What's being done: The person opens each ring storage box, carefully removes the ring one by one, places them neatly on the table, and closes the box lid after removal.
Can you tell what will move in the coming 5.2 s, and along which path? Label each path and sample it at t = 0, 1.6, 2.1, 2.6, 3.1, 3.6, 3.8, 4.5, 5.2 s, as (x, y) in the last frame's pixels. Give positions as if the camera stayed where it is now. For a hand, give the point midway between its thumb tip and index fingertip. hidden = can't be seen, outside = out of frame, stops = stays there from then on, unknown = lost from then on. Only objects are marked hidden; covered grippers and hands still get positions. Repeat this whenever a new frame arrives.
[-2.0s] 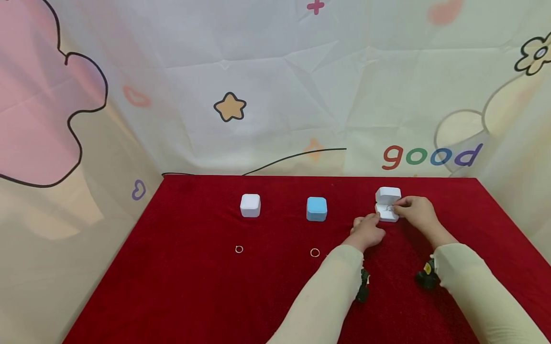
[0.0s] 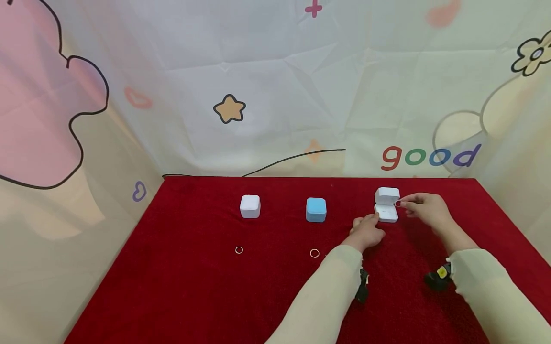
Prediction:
thin silver ring: (397, 204) (402, 218) (402, 223) (403, 232) (403, 241) (401, 248) (401, 253) (401, 259) (403, 262)
right hand: (396, 200) (398, 214) (400, 219) (399, 228) (399, 238) (397, 244) (399, 247) (399, 253) (400, 254)

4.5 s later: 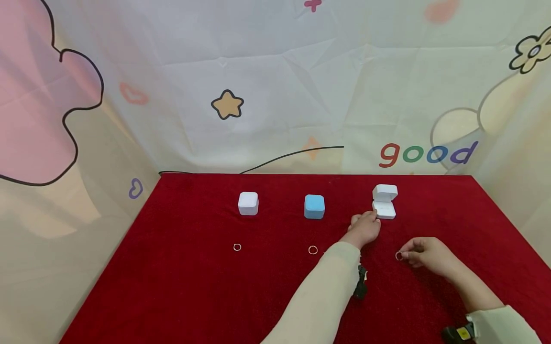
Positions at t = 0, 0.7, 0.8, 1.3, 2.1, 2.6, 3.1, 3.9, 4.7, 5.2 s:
right hand: (397, 249) (398, 251) (398, 251) (397, 249) (397, 250) (396, 249) (399, 238) (406, 219) (399, 201) (397, 193)

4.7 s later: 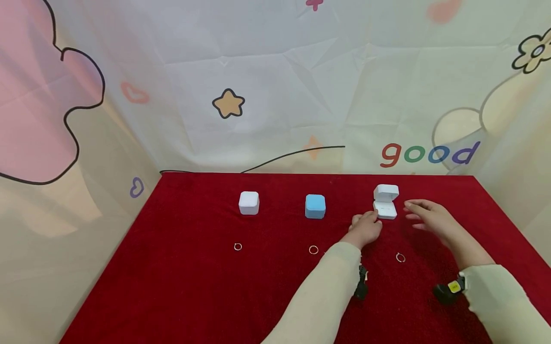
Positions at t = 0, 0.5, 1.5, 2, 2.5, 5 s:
right hand: (400, 201) (398, 193) (391, 184) (389, 186) (387, 188) (384, 202)

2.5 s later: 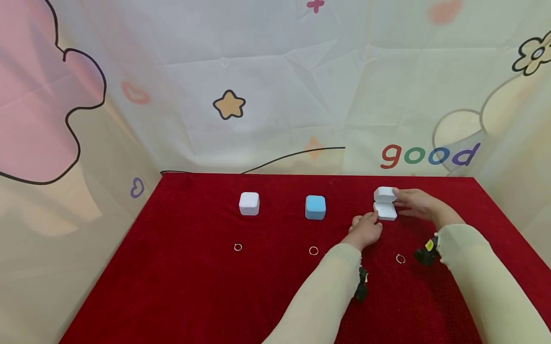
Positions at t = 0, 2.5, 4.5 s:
right hand: (388, 189) (384, 203) (405, 194)

